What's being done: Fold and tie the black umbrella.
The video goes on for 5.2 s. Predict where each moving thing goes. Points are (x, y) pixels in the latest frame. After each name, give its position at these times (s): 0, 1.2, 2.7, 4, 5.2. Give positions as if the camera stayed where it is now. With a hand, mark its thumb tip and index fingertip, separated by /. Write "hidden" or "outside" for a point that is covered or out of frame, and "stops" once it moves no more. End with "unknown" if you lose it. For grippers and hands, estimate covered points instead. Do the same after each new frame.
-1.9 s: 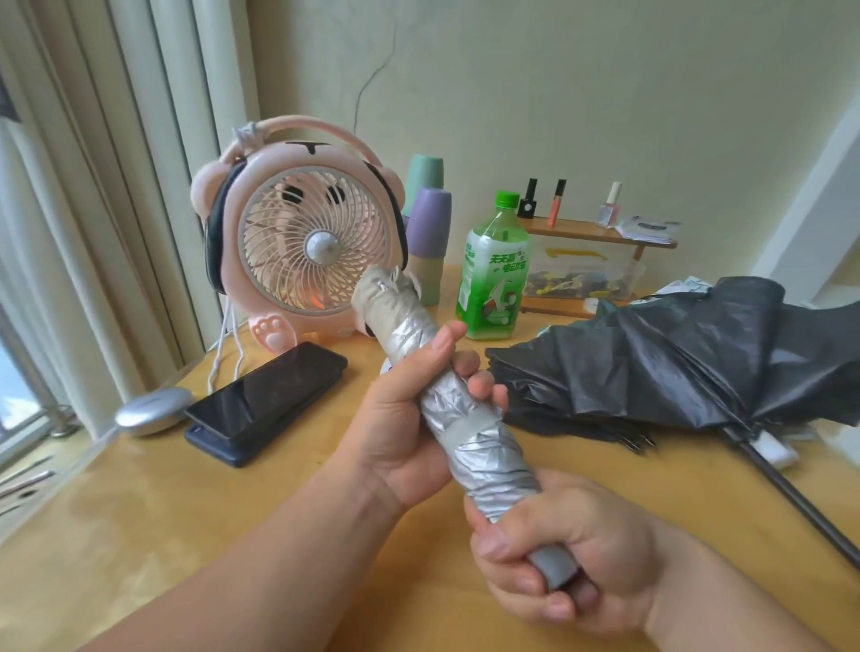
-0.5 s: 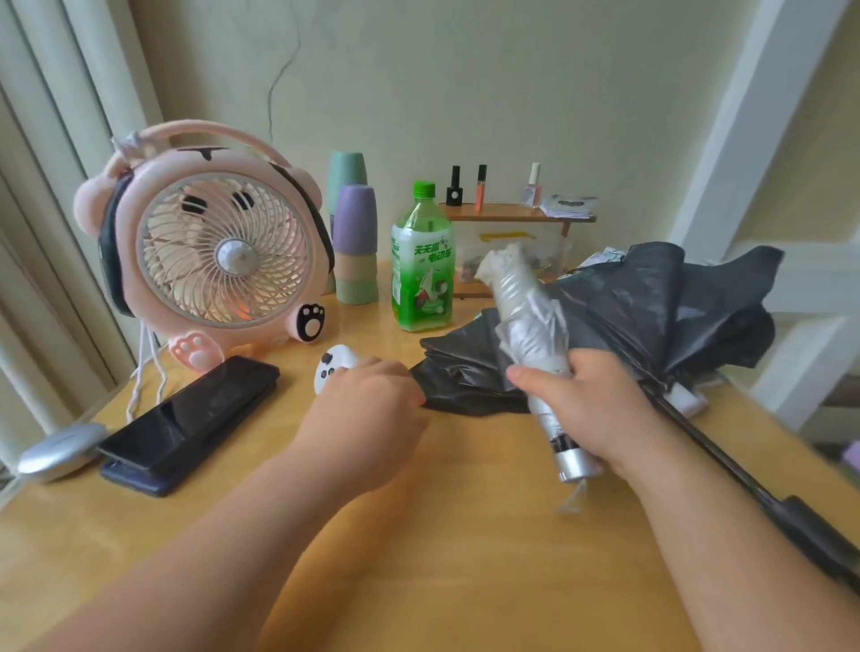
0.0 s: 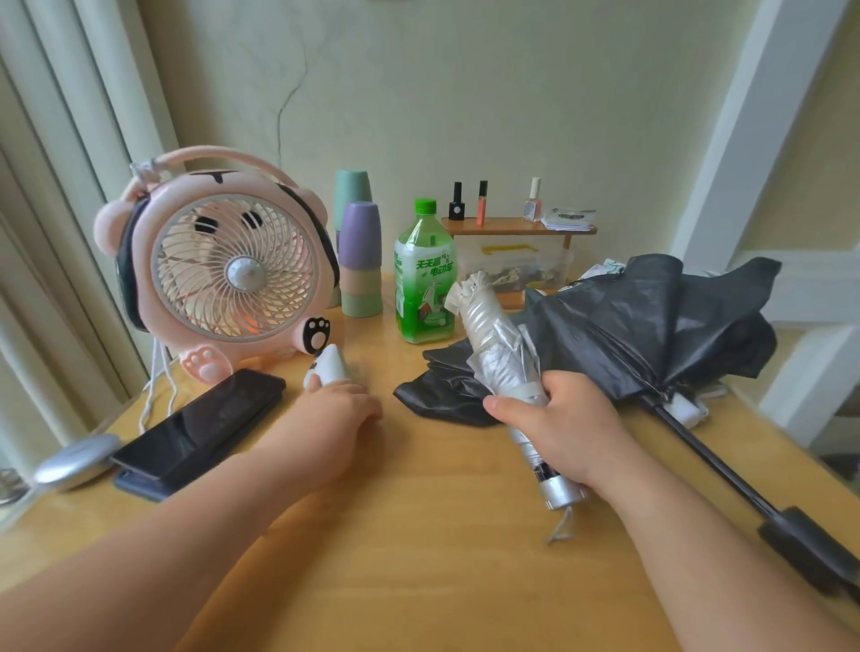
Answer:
silver folding umbrella: (513, 383) (457, 345) (462, 360) stops
black folding umbrella: (632, 343) (624, 343) (693, 193) (617, 310) (571, 284)
left hand: (341, 420)/(377, 418) (448, 382)/(434, 337) (568, 441)/(558, 435) (540, 432)/(513, 478) (457, 428)/(486, 439)
right hand: (490, 397)/(523, 420) (631, 392)/(640, 362) (710, 286)/(718, 273) (584, 398)/(599, 436) (756, 600)/(758, 552)

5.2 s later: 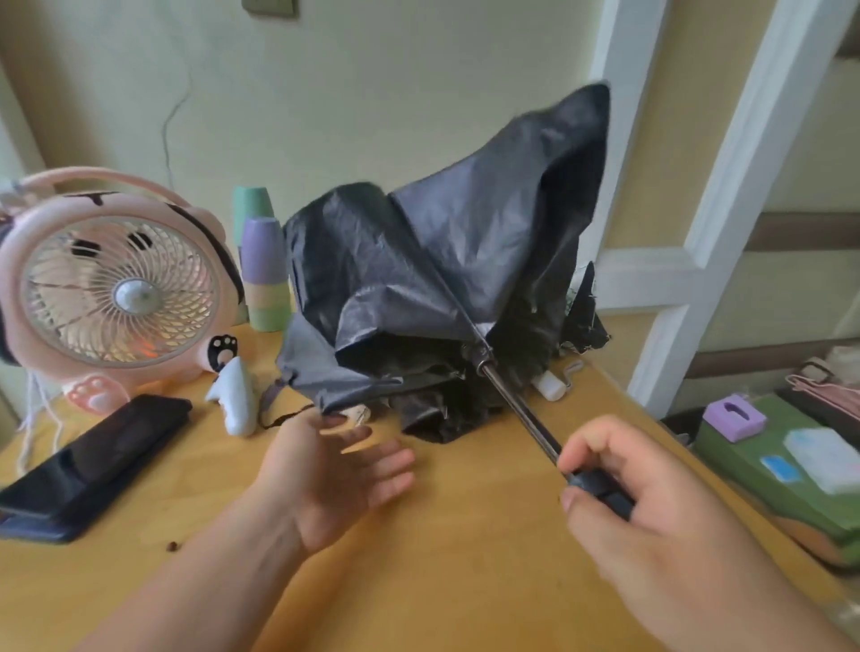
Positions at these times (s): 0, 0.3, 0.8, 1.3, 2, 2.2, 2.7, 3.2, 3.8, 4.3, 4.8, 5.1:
black folding umbrella: (443, 289) (388, 329) (343, 339) (340, 336) (320, 356) (318, 355) (314, 362) (310, 365) (309, 367) (302, 370) (315, 374) (310, 371)
left hand: (360, 421)/(389, 428) (398, 361)/(427, 418) (375, 368)/(432, 380) (383, 364)/(469, 398) (376, 375)/(410, 407) (357, 364)/(412, 401) (379, 377)/(418, 393) (378, 398)/(383, 422) (382, 395)/(421, 412) (384, 388)/(406, 398) (373, 395)/(367, 420) (389, 405)/(379, 424)
right hand: (557, 503)/(553, 469) (471, 524)/(492, 491) (435, 518)/(453, 493) (389, 538)/(410, 528) (413, 360)/(415, 370) (390, 361)/(374, 351) (404, 417)/(356, 413) (425, 400)/(422, 422) (398, 411)/(396, 414) (419, 397)/(408, 406) (413, 393)/(387, 405) (399, 398)/(381, 427)

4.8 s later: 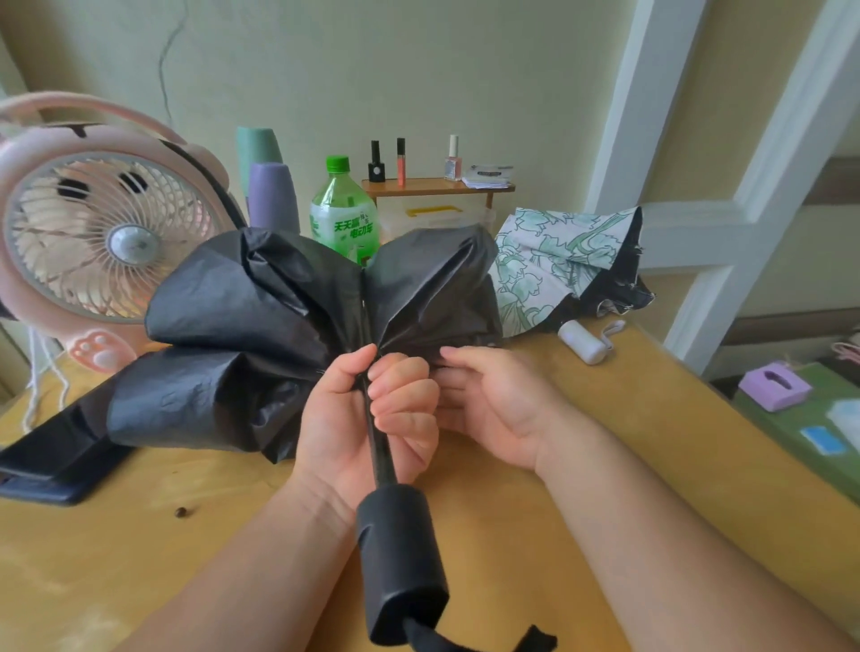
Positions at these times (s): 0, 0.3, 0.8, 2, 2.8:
black folding umbrella: (329, 329) (324, 326) (300, 284) (298, 347) (347, 378)
left hand: (395, 353)/(389, 381) (413, 365)/(402, 386) (423, 343)/(412, 372) (412, 355)/(384, 379) (463, 367)/(503, 378)
right hand: (440, 352)/(411, 365) (424, 357)/(405, 389) (375, 568)/(396, 429) (450, 587)/(434, 496) (510, 359)/(530, 322)

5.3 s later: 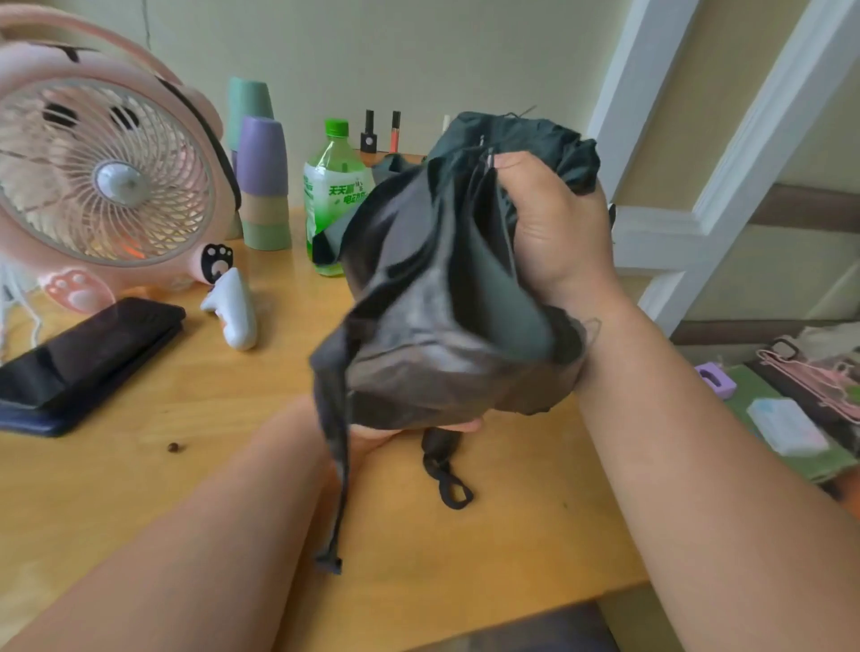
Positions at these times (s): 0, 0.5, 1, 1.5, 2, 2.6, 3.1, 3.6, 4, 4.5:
black folding umbrella: hidden (550, 304) (507, 331) (504, 368) (535, 394) (533, 408) (532, 419) (490, 401) (481, 402) (434, 387)

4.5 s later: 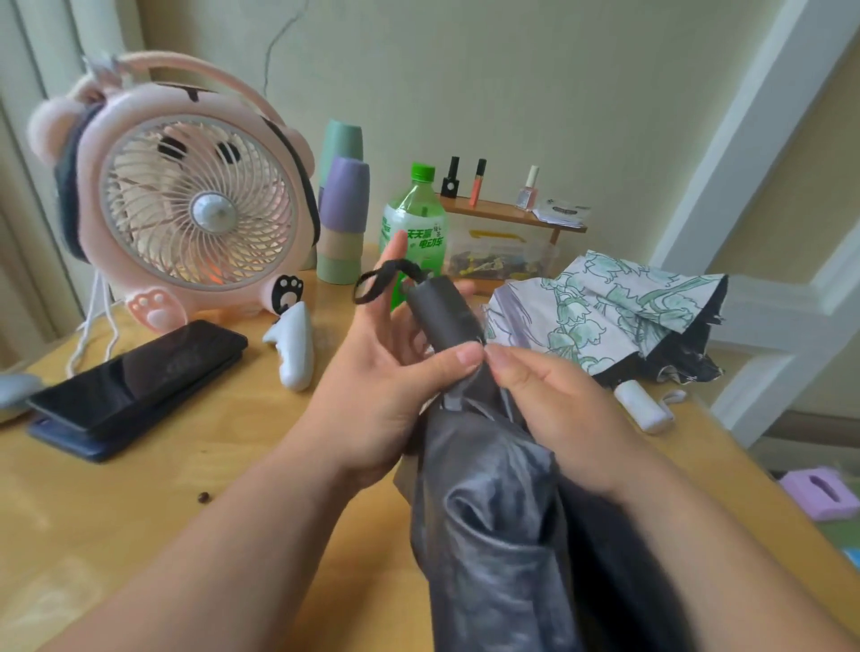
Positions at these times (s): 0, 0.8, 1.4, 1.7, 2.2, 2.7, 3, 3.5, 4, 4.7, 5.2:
black folding umbrella: (504, 491) (528, 521) (540, 584) (535, 537) (527, 512) (526, 529) (516, 541) (660, 236) (550, 514) stops
left hand: (474, 356)/(417, 244) (470, 345)/(473, 313) (458, 478)/(449, 441) (419, 464)/(404, 391) (424, 473)/(414, 418) (488, 508)/(449, 419) (484, 571)/(479, 496) (528, 328)/(468, 249) (492, 494)/(445, 495) (578, 458)/(551, 424) (565, 411)/(564, 424)
right hand: (489, 344)/(445, 366) (467, 411)/(481, 371) (451, 474)/(467, 376) (666, 399)/(633, 380) (575, 496)/(598, 427) (511, 434)/(554, 373) (514, 433)/(549, 367) (764, 221)/outside (557, 429)/(568, 426) (552, 346)/(557, 376) (563, 349)/(562, 357)

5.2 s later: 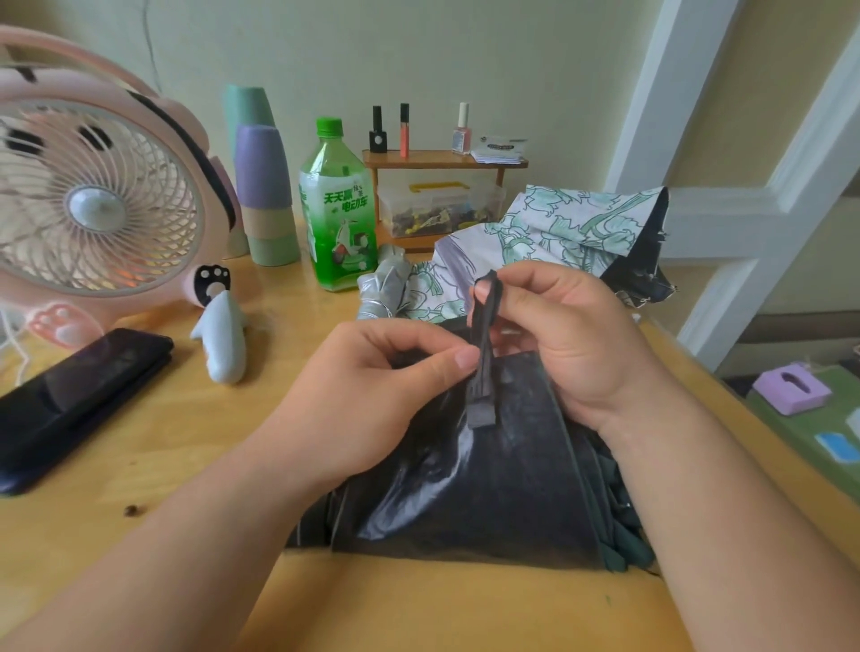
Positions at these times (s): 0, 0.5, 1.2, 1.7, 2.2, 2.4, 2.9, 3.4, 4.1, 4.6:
left hand: (473, 357)/(480, 370) (477, 382)/(472, 384) (476, 390)/(475, 386) (474, 407)/(478, 386) (494, 416)/(492, 400) (507, 421)/(482, 420) (472, 380)/(467, 375) (473, 430)/(473, 416) (483, 405)/(477, 411) (469, 384)/(470, 389)
right hand: (475, 292)/(474, 300) (505, 277)/(515, 261) (553, 245)/(543, 207) (552, 241)/(559, 208) (551, 242)/(544, 225) (550, 248)/(547, 234) (576, 225)/(574, 233) (632, 198)/(622, 207) (566, 240)/(546, 242) (472, 350)/(460, 347)

